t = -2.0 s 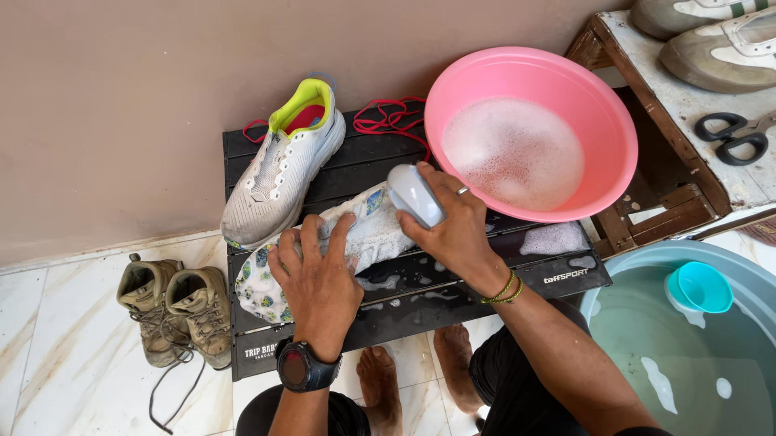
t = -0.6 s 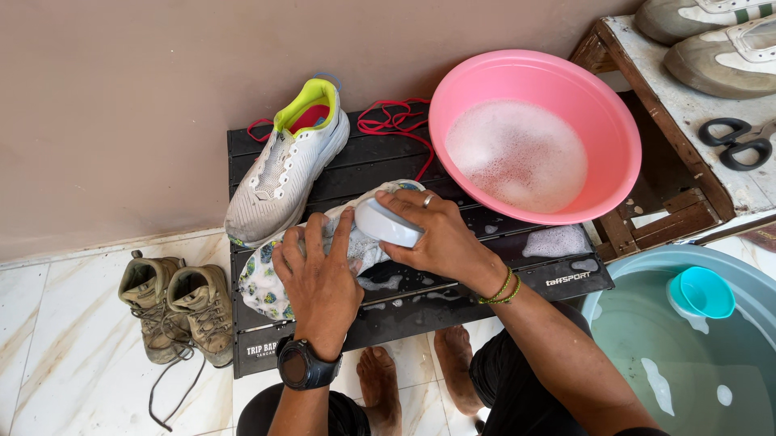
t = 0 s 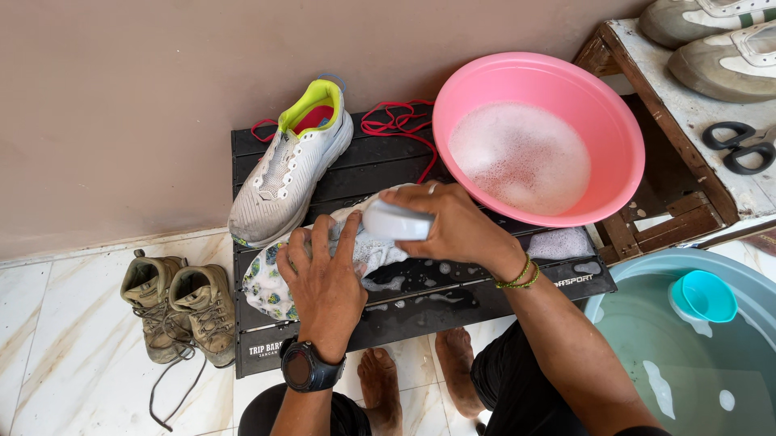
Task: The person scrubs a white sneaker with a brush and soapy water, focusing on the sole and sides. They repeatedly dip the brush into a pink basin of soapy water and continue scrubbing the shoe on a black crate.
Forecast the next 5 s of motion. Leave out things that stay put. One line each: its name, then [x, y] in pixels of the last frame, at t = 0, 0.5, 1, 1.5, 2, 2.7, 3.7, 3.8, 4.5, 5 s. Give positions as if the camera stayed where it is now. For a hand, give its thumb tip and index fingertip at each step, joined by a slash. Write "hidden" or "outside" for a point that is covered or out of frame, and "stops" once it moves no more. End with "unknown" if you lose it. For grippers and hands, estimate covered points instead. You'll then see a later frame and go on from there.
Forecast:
white scrub brush: [396, 222] [397, 201] [395, 231] [399, 204] [389, 234] [417, 212] [403, 229] [411, 212] [419, 203] [405, 227]
white sneaker with blue-green patterned sole: [336, 251] [337, 251] [337, 251] [338, 251] [338, 249] [350, 251] stops
left hand: [360, 267]/[354, 215] [360, 266]/[356, 215] [361, 263]/[353, 213] [360, 265]/[353, 213] [362, 266]/[353, 212] [393, 274]/[360, 214] [389, 249]/[361, 213] stops
right hand: [397, 244]/[377, 194] [390, 227]/[383, 175] [395, 252]/[374, 204] [389, 230]/[388, 180] [389, 254]/[377, 205] [400, 235]/[421, 182] [394, 249]/[391, 200] [399, 234]/[404, 187] [409, 223]/[415, 175] [395, 248]/[394, 196]

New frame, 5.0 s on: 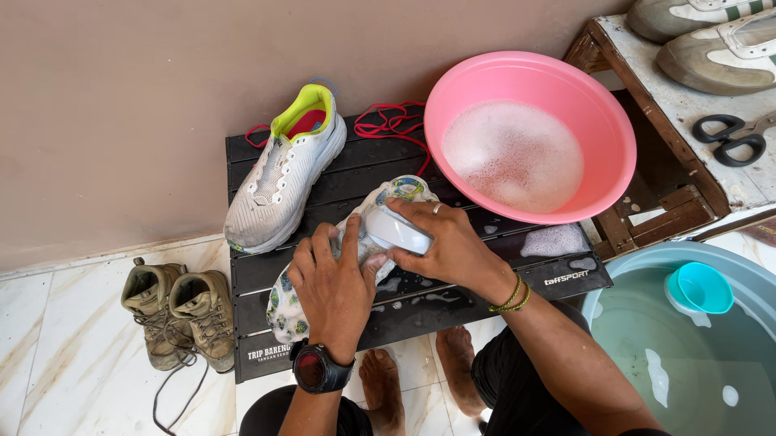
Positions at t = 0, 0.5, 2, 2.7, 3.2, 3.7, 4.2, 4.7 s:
white scrub brush: [396, 230] [419, 196] [408, 206] [415, 188] [407, 203] [412, 201] [407, 213] [410, 215]
left hand: [385, 254]/[355, 217] [386, 253]/[354, 218] [387, 254]/[355, 219] [387, 257]/[356, 219] [388, 255]/[356, 219] [385, 255]/[356, 220] [363, 250]/[350, 217] [363, 254]/[353, 219]
right hand: [388, 250]/[385, 200] [409, 215]/[422, 167] [401, 230]/[395, 178] [403, 212]/[414, 160] [401, 229]/[398, 174] [409, 226]/[405, 175] [403, 236]/[395, 185] [410, 241]/[394, 189]

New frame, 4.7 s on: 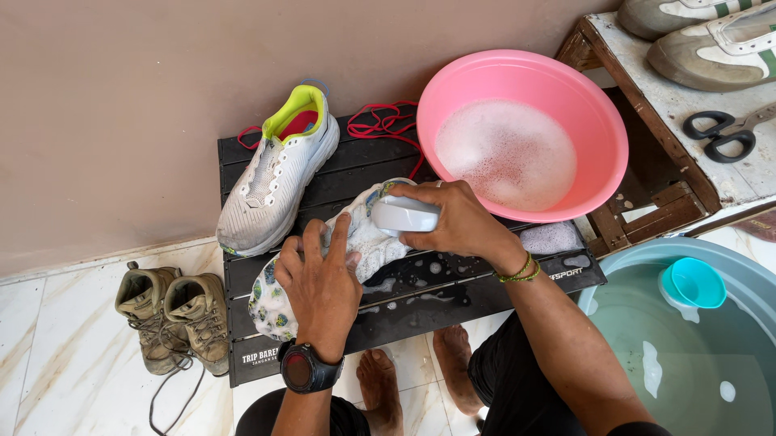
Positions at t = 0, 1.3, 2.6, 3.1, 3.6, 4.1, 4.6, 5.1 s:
white scrub brush: [404, 216] [387, 200] [402, 210] [406, 209] [402, 191] [397, 196] [401, 205] [395, 204]
right hand: [404, 241]/[387, 190] [382, 227]/[373, 175] [403, 239]/[385, 185] [406, 236]/[389, 182] [398, 219]/[391, 166] [391, 222]/[387, 168] [397, 233]/[385, 182] [393, 232]/[381, 179]

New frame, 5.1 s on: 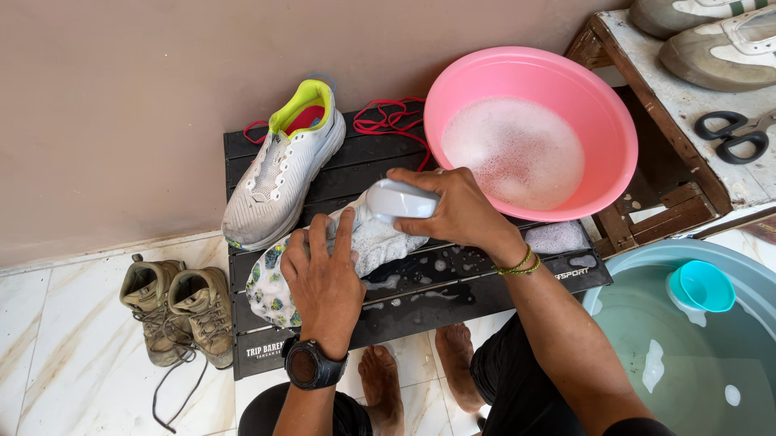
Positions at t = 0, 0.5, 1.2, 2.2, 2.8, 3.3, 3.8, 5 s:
white scrub brush: [401, 200] [415, 201] [401, 215] [398, 218] [395, 227] [414, 205] [404, 217] [390, 232]
right hand: [399, 228]/[389, 174] [418, 228]/[404, 180] [405, 242]/[385, 190] [399, 240]/[377, 190] [398, 231]/[377, 204] [414, 210]/[397, 182] [406, 223]/[389, 192] [388, 235]/[374, 209]

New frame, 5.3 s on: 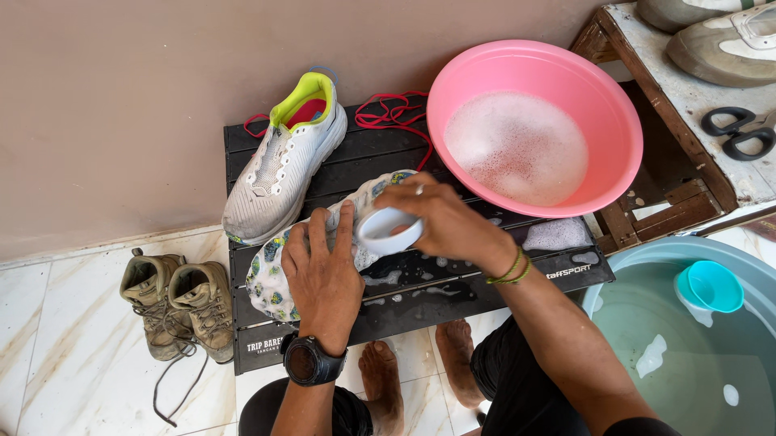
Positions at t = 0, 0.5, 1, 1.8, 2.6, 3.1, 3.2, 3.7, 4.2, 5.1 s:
white scrub brush: [389, 230] [398, 222] [407, 211] [416, 205] [409, 208] [403, 216] [389, 236] [419, 200] stops
left hand: [349, 246]/[347, 206] [349, 246]/[346, 206] [349, 245]/[345, 204] [349, 245]/[343, 205] [359, 243]/[343, 203] [378, 258]/[352, 207] [381, 258]/[354, 209] [373, 267]/[348, 209] [357, 276]/[334, 209] [366, 265]/[334, 207]
right hand: [391, 236]/[371, 206] [398, 228]/[379, 197] [403, 214]/[392, 187] [415, 211]/[402, 181] [409, 213]/[404, 182] [386, 238]/[408, 198] [372, 258]/[384, 217] [400, 220]/[420, 186] [403, 222]/[414, 182] [402, 213]/[421, 178]

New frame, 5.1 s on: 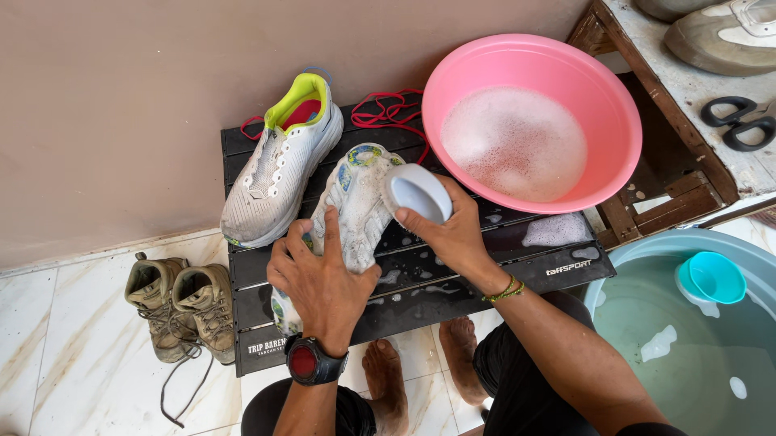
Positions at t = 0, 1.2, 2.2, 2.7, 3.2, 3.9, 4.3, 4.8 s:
white scrub brush: [416, 195] [409, 178] [428, 197] [421, 195] [406, 203] [409, 194] [404, 204] [403, 212]
white sneaker with blue-green patterned sole: [339, 236] [364, 211] [340, 252] [326, 255] [322, 255] stops
left hand: [364, 265]/[330, 208] [392, 257]/[293, 226] [335, 255]/[346, 210] [353, 230]/[353, 202] [347, 224]/[346, 196] [351, 224]/[349, 204] [350, 225]/[346, 201] [354, 228]/[352, 206]
right hand: [399, 213]/[418, 178] [403, 209]/[418, 153] [416, 199]/[434, 183] [403, 209]/[434, 167] [402, 223]/[406, 172] [389, 205]/[412, 179] [389, 218]/[410, 194] [380, 230]/[405, 189]

